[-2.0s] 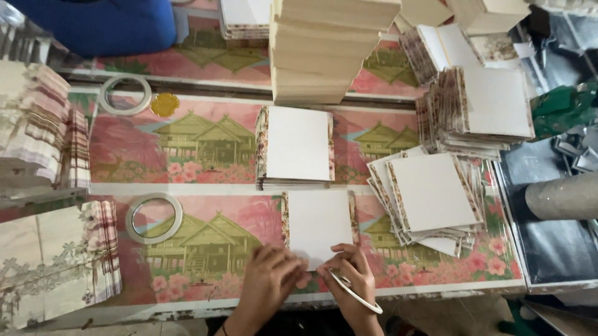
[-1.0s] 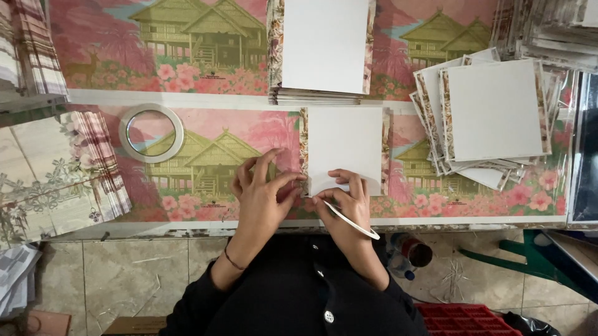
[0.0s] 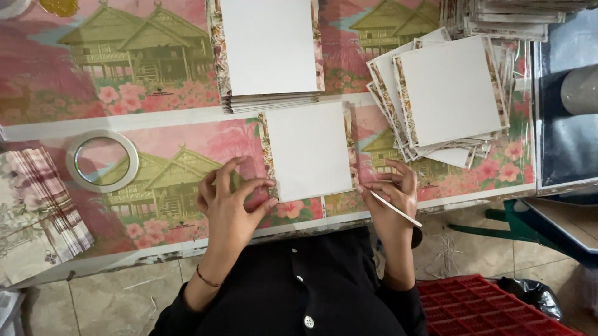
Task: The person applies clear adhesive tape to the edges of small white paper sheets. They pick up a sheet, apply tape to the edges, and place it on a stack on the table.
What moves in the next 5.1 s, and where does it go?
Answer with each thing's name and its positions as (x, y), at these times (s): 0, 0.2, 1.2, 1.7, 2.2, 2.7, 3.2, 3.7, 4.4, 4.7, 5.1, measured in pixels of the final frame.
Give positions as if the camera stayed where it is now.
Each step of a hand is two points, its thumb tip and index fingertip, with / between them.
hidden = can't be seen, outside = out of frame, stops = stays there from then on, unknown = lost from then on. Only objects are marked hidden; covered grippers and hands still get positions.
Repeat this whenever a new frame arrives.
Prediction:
white paper sheet with floral edges: (308, 151) (307, 151) (319, 165) (318, 139) (321, 155) (312, 153) (310, 150) stops
thin white tape roll: (395, 209) (393, 209) (373, 236) (367, 223) (362, 212) (329, 230) (346, 234) (344, 217) (408, 181) stops
left hand: (275, 201)/(266, 187) (276, 201)/(267, 187) (288, 204)/(275, 184) unknown
right hand: (359, 184)/(368, 184) (357, 186)/(366, 186) (350, 217)/(350, 217) (333, 183)/(341, 193) (341, 186)/(341, 167) (296, 211)/(301, 210) (306, 213)/(305, 207) (301, 202)/(309, 202) (360, 173)/(368, 163) (367, 170)/(374, 166) (365, 168)/(373, 167)

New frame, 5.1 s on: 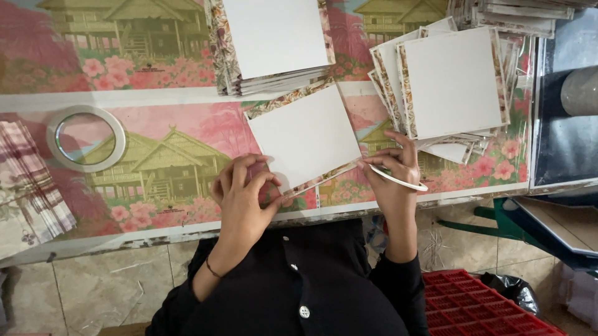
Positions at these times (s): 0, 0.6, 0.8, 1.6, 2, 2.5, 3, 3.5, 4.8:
white paper sheet with floral edges: (305, 138) (315, 163) (317, 152) (313, 151) (313, 149) (314, 148) (314, 147) (314, 146) (322, 147)
thin white tape roll: (398, 178) (356, 228) (339, 222) (341, 231) (344, 219) (351, 214) (413, 186) (408, 187) (346, 233)
left hand: (288, 198)/(274, 187) (261, 183)/(246, 167) (288, 190)/(279, 174) (294, 208)/(282, 185) (292, 211)/(285, 186) (299, 209)/(288, 186) (298, 208)/(286, 188) (298, 207)/(286, 188) (296, 197)/(288, 176)
right hand: (359, 161)/(366, 160) (327, 226)/(332, 224) (307, 214)/(311, 213) (302, 216)/(305, 208) (307, 200)/(313, 200) (312, 199)/(316, 194) (372, 170)/(378, 166) (371, 171)/(376, 170) (310, 210)/(310, 204)

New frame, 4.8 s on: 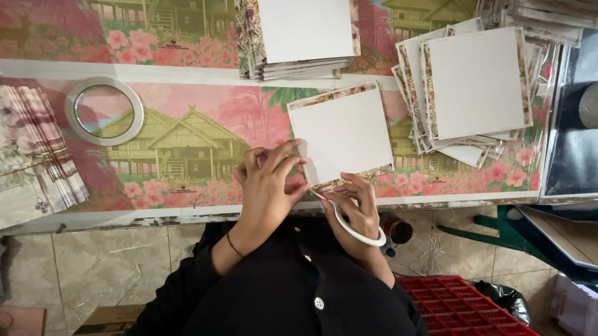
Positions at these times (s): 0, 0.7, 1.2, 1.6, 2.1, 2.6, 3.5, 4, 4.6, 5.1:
white paper sheet with floral edges: (340, 136) (339, 134) (338, 134) (337, 136) (324, 140) (321, 140) (336, 186) (490, 102) (484, 87) (484, 87)
white paper sheet with floral edges: (306, 19) (306, 19) (306, 19) (306, 19) (306, 19) (306, 19) (306, 19) outside (314, 131) (321, 139)
thin white tape roll: (359, 224) (360, 208) (416, 198) (428, 190) (398, 205) (397, 219) (391, 244) (501, 198) (394, 214) (339, 213)
left hand: (309, 186)/(303, 164) (313, 193)/(305, 165) (315, 197)/(305, 166) (317, 195)/(304, 166) (287, 186)/(273, 155) (350, 187)/(361, 154) (344, 259)/(363, 206) (300, 85)/(302, 43) (297, 182)/(303, 161) (284, 184)/(282, 181)
right hand: (324, 199)/(324, 192) (324, 186)/(332, 188) (372, 179)/(379, 174) (392, 167)/(399, 166) (369, 184)/(372, 183) (368, 189)/(370, 184) (364, 218)/(372, 208) (495, 158)/(526, 156) (368, 174)/(367, 169) (297, 192)/(300, 191)

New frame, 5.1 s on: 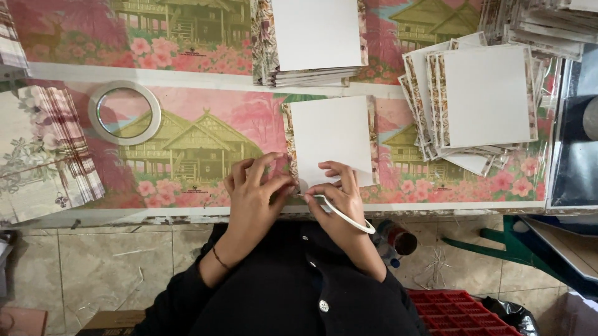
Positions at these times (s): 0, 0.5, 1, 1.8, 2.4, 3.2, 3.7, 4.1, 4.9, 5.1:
white paper sheet with floral edges: (331, 143) (331, 140) (332, 142) (338, 141) (356, 142) (358, 144) (361, 143) (364, 142) (360, 140) (350, 144)
thin white tape roll: (348, 216) (342, 215) (407, 209) (408, 207) (353, 218) (373, 218) (375, 213) (428, 199) (410, 214) (370, 221)
left hand: (294, 186)/(291, 183) (294, 191)/(292, 186) (295, 196)/(291, 185) (298, 191)/(290, 180) (319, 185)/(320, 181) (321, 202)/(319, 179) (331, 199)/(319, 180) (328, 201)/(315, 180) (301, 175)/(288, 154) (298, 166)/(282, 140)
right hand: (307, 194)/(310, 193) (303, 193)/(307, 193) (364, 187)/(372, 185) (379, 182)/(385, 183) (325, 200)/(328, 194) (339, 192)/(344, 191) (338, 192)/(344, 191) (385, 181)/(393, 178) (380, 194)/(383, 196) (341, 208)/(344, 207)

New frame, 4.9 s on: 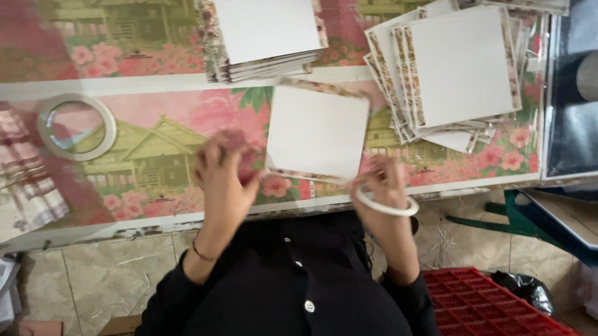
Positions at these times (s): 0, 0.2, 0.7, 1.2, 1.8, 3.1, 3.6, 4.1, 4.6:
white paper sheet with floral edges: (318, 131) (309, 135) (312, 136) (312, 135) (312, 135) (310, 149) (315, 139) (316, 143) (315, 144)
thin white tape roll: (387, 202) (345, 213) (341, 224) (344, 206) (367, 195) (362, 212) (316, 213) (322, 235) (310, 240)
left hand: (271, 172)/(254, 152) (268, 163)/(245, 137) (294, 195)/(282, 176) (294, 199)/(285, 176) (302, 200)/(287, 177) (247, 168)/(233, 148) (278, 181)/(280, 172) (277, 162)/(277, 160) (272, 139)/(273, 134)
right hand: (354, 184)/(358, 185) (315, 202)/(318, 201) (302, 212)/(300, 198) (307, 189)/(314, 191) (329, 187)/(337, 170) (325, 211)/(328, 212) (280, 203)/(279, 187) (278, 221)/(279, 205) (269, 222)/(269, 210)

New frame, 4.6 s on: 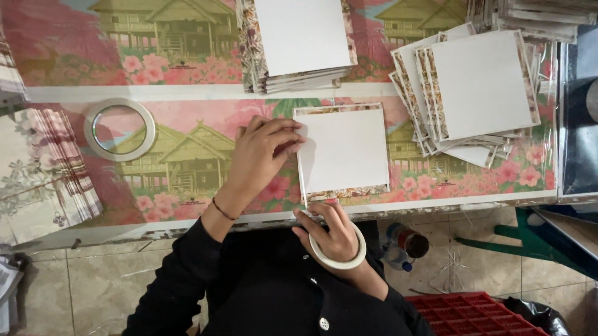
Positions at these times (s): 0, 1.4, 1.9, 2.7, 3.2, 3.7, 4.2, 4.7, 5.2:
thin white tape roll: (337, 245) (335, 261) (341, 263) (356, 253) (358, 246) (356, 246) (364, 233) (360, 232) (362, 227)
left hand: (301, 147)/(302, 142) (303, 194)/(302, 142) (304, 201)/(304, 144) (301, 198)/(302, 181) (304, 202)/(298, 190) (303, 200)/(299, 186) (304, 203)/(300, 186) (299, 207)/(307, 201) (307, 209)/(306, 202)
right hand: (297, 227)/(297, 214) (292, 244)/(296, 233) (301, 240)/(303, 232) (318, 224)/(317, 221) (322, 214)/(325, 217) (313, 219)/(316, 221) (325, 203)/(330, 204) (316, 207)/(322, 208) (321, 203)/(330, 204)

